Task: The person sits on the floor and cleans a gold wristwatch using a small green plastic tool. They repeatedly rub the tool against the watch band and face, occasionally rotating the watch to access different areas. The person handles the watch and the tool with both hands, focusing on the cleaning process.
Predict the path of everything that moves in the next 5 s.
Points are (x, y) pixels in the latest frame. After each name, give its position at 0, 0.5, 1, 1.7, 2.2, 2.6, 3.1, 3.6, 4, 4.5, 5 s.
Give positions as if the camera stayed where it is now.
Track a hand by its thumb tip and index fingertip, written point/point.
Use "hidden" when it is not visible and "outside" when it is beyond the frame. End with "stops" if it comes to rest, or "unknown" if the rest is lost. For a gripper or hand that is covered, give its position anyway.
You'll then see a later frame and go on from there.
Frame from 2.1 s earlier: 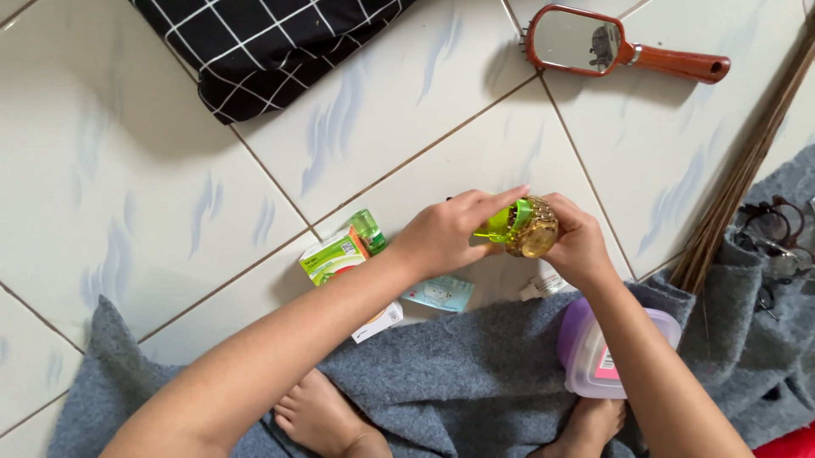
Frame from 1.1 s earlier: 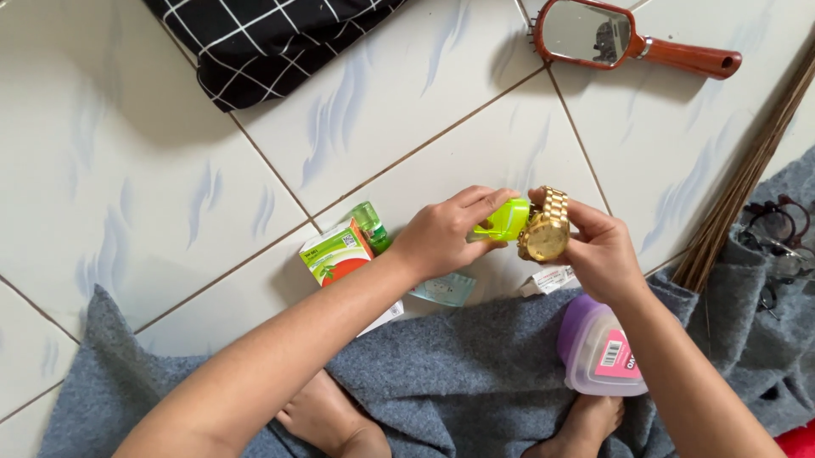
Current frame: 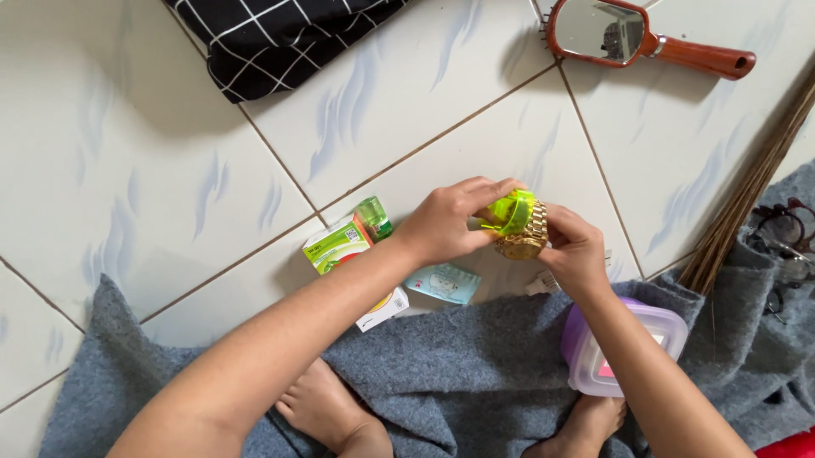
gold wristwatch: (526, 234) (530, 224) (530, 216) (527, 216) (483, 190) (469, 174) (480, 170) (482, 157) (491, 145) (576, 191) (599, 162)
neon green plastic tool: (511, 211) (509, 209) (505, 214) (499, 215) (520, 195) (501, 186) (519, 194) (526, 160) (485, 114) (493, 122) (538, 139)
left hand: (494, 234)/(521, 180) (497, 231)/(520, 174) (509, 239)/(519, 180) (506, 238)/(510, 185) (468, 208)/(478, 178) (477, 207)/(465, 153) (472, 202)/(481, 143) (505, 184)/(486, 130) (491, 143)/(477, 123) (516, 218)/(539, 174) (484, 161)/(479, 148)
right hand: (520, 242)/(526, 207) (528, 233)/(522, 203) (545, 217)/(532, 192) (562, 206)/(532, 165) (505, 214)/(505, 175) (493, 205)/(494, 175) (523, 211)/(489, 136) (511, 191)/(503, 124) (523, 156)/(528, 129) (572, 177)/(543, 162) (618, 142)/(590, 138)

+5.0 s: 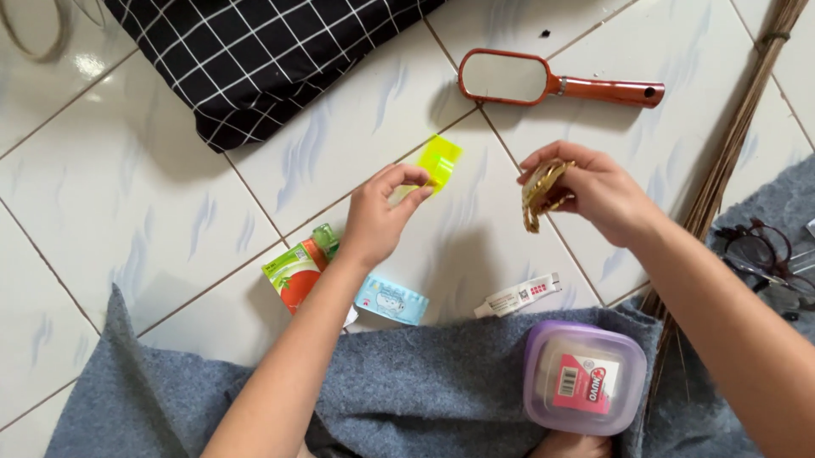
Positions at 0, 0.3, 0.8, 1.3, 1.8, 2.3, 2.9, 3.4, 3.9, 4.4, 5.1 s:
gold wristwatch: (542, 191) (538, 183) (534, 188) (522, 188) (455, 167) (461, 190) (434, 143) (446, 137) (442, 145) (431, 157) (424, 170)
neon green plastic tool: (433, 167) (442, 164) (414, 176) (446, 186) (446, 186) (446, 186) (446, 186) (446, 186) (449, 175) (445, 180) (437, 185)
left hand: (425, 193)/(422, 183) (415, 175)/(419, 173) (392, 176)/(394, 167) (427, 211)/(421, 205) (466, 192)/(459, 140) (475, 183)/(471, 177) (396, 161)/(420, 152) (431, 190)/(411, 156) (441, 194)/(421, 162) (448, 196)/(404, 172) (444, 195)/(399, 157)
right hand: (558, 172)/(529, 170) (555, 171)/(534, 166) (547, 182)/(532, 175) (532, 184)/(523, 173) (471, 170)/(455, 138) (479, 153)/(486, 129) (457, 139)/(448, 140) (462, 133)/(461, 136) (460, 141)/(457, 145) (446, 153)/(441, 154) (443, 172)/(439, 161)

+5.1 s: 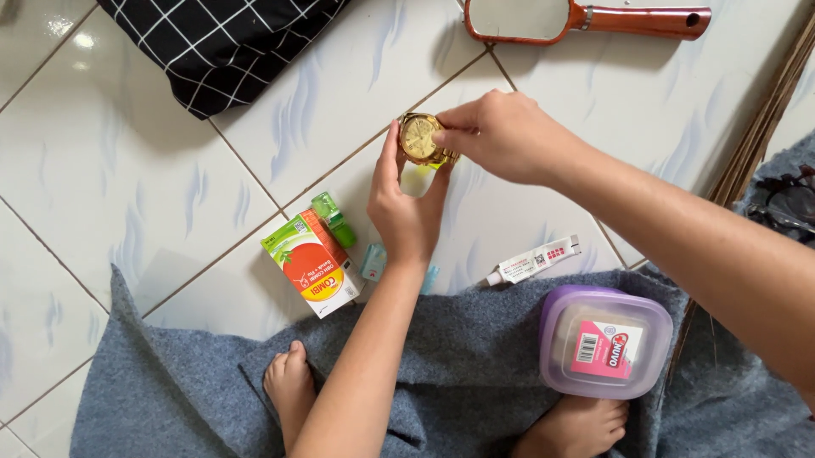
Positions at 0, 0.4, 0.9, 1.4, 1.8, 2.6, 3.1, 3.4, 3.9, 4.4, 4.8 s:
gold wristwatch: (423, 137) (428, 140) (417, 183) (428, 160) (422, 161) (428, 139) (425, 137) (419, 133) (421, 127) (430, 129) (445, 138)
neon green plastic tool: (433, 162) (433, 167) (458, 154) (468, 136) (465, 146) (483, 140) (480, 129) (477, 118) (487, 119) (492, 126) (500, 135)
left hand: (446, 165)/(393, 123) (445, 166)/(405, 124) (411, 199)/(417, 149) (440, 189)/(416, 134) (442, 178)/(408, 126) (437, 165)/(435, 109) (437, 156)/(432, 110) (440, 146)/(427, 113) (442, 142)/(430, 94) (449, 138)/(449, 98) (458, 163)/(457, 110)
right hand: (444, 140)/(440, 125) (451, 144)/(447, 136) (450, 181)/(440, 165) (451, 174)/(446, 156) (484, 148)/(475, 136) (471, 148)/(465, 122) (467, 147)/(454, 127) (464, 131)/(453, 105) (463, 129)/(455, 106) (459, 149)/(461, 124) (466, 172)/(449, 134)

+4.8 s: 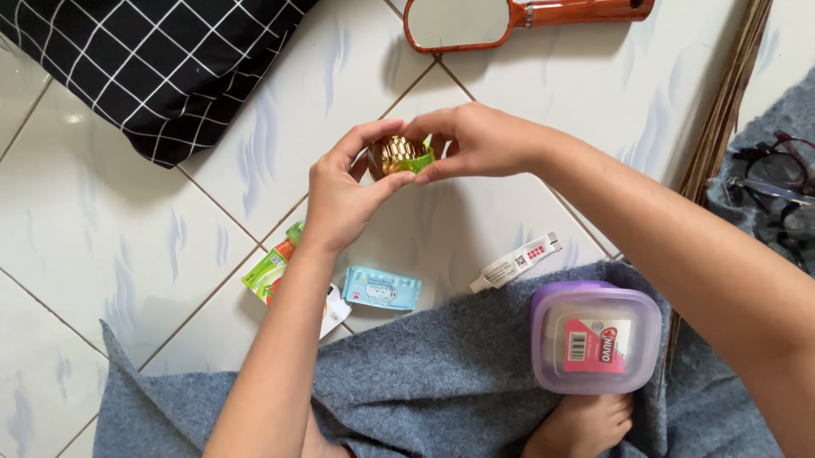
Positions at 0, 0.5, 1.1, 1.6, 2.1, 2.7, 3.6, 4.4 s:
gold wristwatch: (395, 153) (406, 153) (405, 150) (397, 148) (425, 138) (439, 165) (444, 173) (424, 172)
neon green plastic tool: (415, 159) (428, 162) (425, 161) (419, 162) (444, 165) (437, 196) (447, 199) (456, 205)
left hand: (409, 177)/(401, 124) (421, 177)/(404, 140) (428, 174)/(412, 135) (416, 171)/(397, 122) (411, 170)/(426, 148) (408, 169)/(423, 144) (398, 183)/(418, 151) (414, 183)/(406, 137)
right hand: (421, 183)/(402, 146) (438, 181)/(430, 158) (442, 168)/(428, 155) (418, 137)/(406, 142) (428, 126)/(422, 133) (456, 142)/(443, 151) (448, 165)/(436, 165) (437, 185)/(430, 170)

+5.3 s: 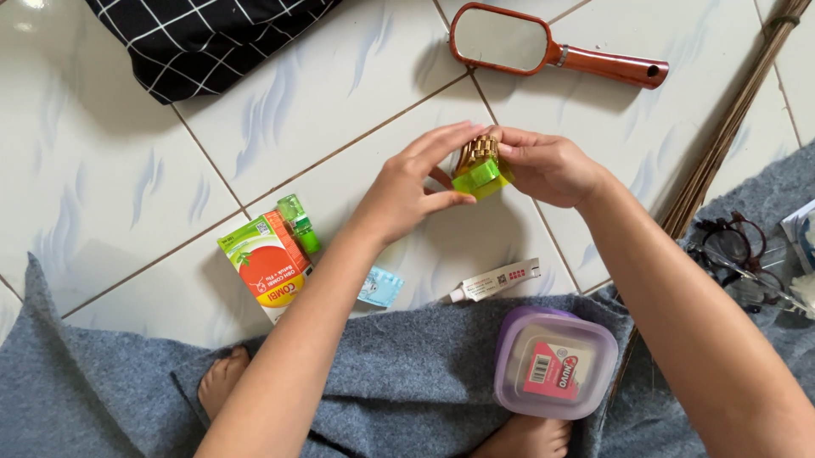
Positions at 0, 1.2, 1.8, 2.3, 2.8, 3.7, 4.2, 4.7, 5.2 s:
gold wristwatch: (478, 153) (488, 152) (506, 136) (471, 159) (461, 157) (456, 165) (456, 159) (451, 158) (442, 163)
neon green plastic tool: (481, 179) (470, 174) (489, 166) (477, 187) (474, 176) (480, 164) (472, 157) (462, 164) (457, 165)
left hand: (469, 204)/(478, 132) (447, 157)/(455, 153) (449, 179)/(468, 151) (466, 186)/(478, 139) (463, 182)/(464, 135) (465, 193)/(458, 131) (459, 189)/(449, 130) (459, 178)/(445, 130) (437, 180)/(442, 132)
right hand: (502, 145)/(479, 150) (505, 156)/(494, 172) (487, 166)/(503, 143) (495, 170)/(471, 149) (464, 187)/(461, 131) (470, 181)/(454, 124) (461, 177)/(454, 129) (474, 148)/(450, 134) (468, 165)/(450, 140)

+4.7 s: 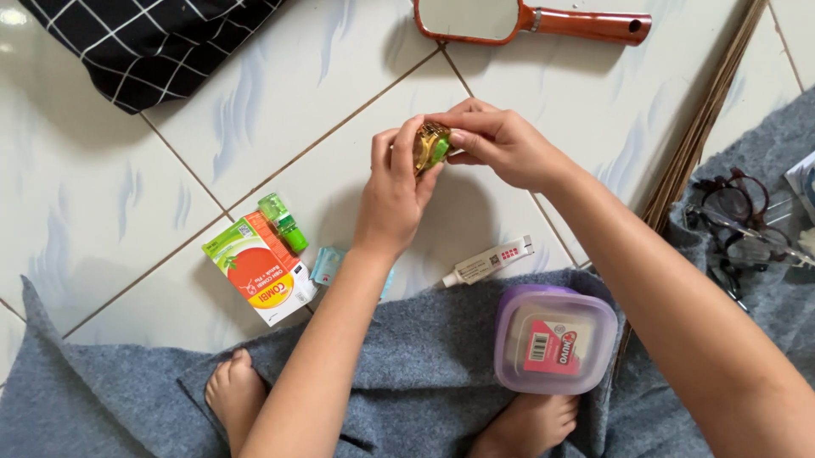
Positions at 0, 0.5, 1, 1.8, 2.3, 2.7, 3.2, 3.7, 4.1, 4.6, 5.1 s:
gold wristwatch: (428, 145) (419, 151) (418, 140) (422, 139) (450, 144) (460, 130) (452, 129) (462, 127) (453, 140) (448, 136) (409, 166)
neon green plastic tool: (439, 150) (434, 151) (434, 152) (434, 152) (441, 163) (464, 151) (463, 148) (464, 149) (466, 159) (476, 148) (464, 159)
left hand: (438, 165)/(418, 117) (416, 168)/(414, 119) (428, 162)/(417, 111) (430, 160)/(413, 100) (448, 171)/(437, 129) (453, 152)/(448, 118) (453, 149)/(447, 119) (456, 156)/(445, 114) (468, 177)/(444, 114) (454, 146)/(444, 122) (381, 156)/(401, 150)
right hand: (451, 132)/(425, 120) (446, 150)/(425, 126) (439, 142)/(431, 117) (441, 160)/(415, 117) (466, 160)/(450, 125) (486, 151)/(468, 114) (478, 167)/(452, 105) (493, 149)/(482, 111) (495, 147)/(481, 120) (497, 143)/(495, 125) (495, 160)/(480, 163)

